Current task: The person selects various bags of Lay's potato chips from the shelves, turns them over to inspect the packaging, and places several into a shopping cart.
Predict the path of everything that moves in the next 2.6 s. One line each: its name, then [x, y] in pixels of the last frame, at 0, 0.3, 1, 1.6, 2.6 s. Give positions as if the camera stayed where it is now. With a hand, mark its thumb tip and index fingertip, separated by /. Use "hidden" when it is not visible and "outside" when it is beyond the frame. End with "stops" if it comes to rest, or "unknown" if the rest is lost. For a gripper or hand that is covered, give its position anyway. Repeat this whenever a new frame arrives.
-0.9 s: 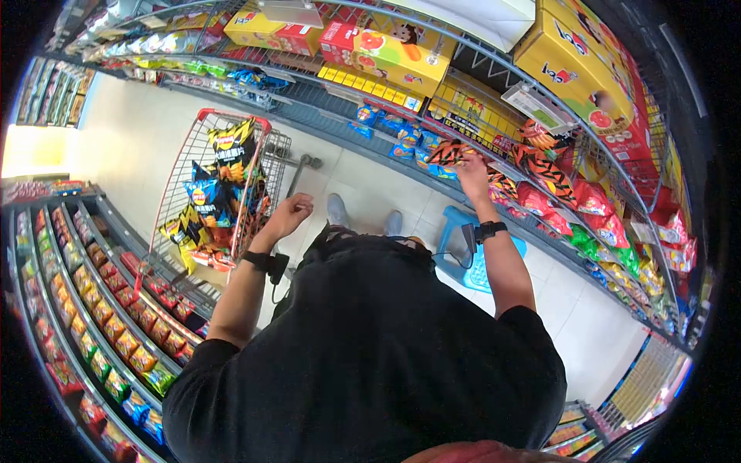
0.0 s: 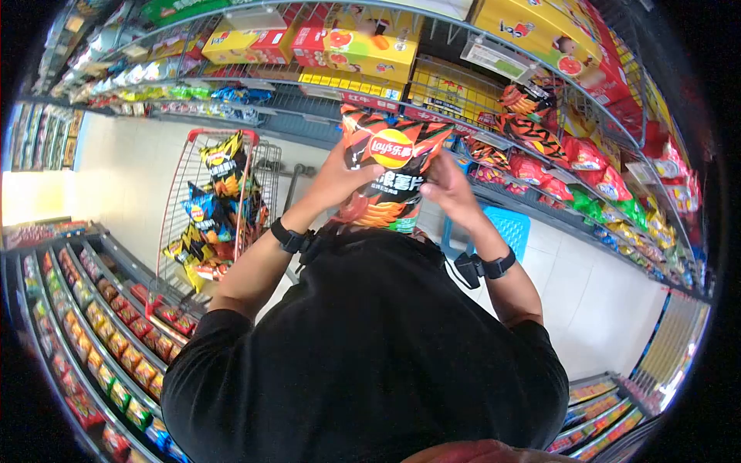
orange and black Lay's chip bag: [389, 169] [383, 178] [375, 152] [413, 202] [408, 210]
left hand: [382, 170]/[372, 133] [380, 178]/[362, 144] [389, 170]/[358, 132] [400, 221]/[388, 178] [395, 230]/[389, 186]
right hand: [420, 183]/[425, 144] [401, 182]/[398, 154] [420, 197]/[412, 155] [449, 178]/[437, 159] [448, 186]/[433, 158]

